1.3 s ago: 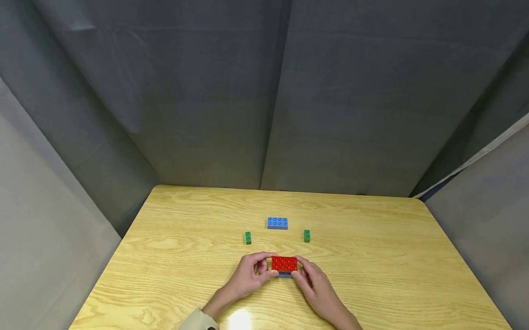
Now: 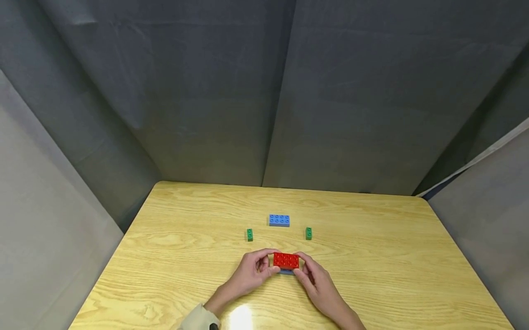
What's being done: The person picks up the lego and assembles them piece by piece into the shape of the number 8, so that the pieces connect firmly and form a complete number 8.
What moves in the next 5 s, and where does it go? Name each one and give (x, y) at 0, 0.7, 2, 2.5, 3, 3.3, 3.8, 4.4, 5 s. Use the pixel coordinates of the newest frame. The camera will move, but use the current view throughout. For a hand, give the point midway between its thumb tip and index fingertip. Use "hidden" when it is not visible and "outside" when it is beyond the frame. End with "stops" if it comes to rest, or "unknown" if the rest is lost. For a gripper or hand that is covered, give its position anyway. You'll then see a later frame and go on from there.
small green lego brick: (250, 235) (250, 235) (250, 235) (250, 235) (250, 235) (251, 235) (253, 241) (256, 244) (258, 245)
left hand: (289, 259) (289, 259) (282, 253) (265, 235) (258, 233) (260, 235) (263, 240) (266, 244) (268, 245)

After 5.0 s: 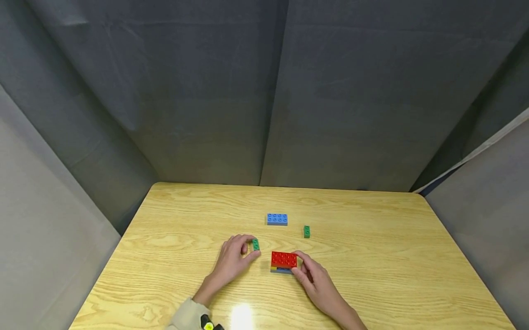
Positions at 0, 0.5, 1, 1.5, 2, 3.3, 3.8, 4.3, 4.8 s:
small green lego brick: (256, 245) (262, 246) (262, 245) (266, 247) (271, 253) (274, 255) (273, 256) (274, 256) hidden
left hand: (266, 244) (271, 245) (273, 245) (277, 247) (282, 253) stops

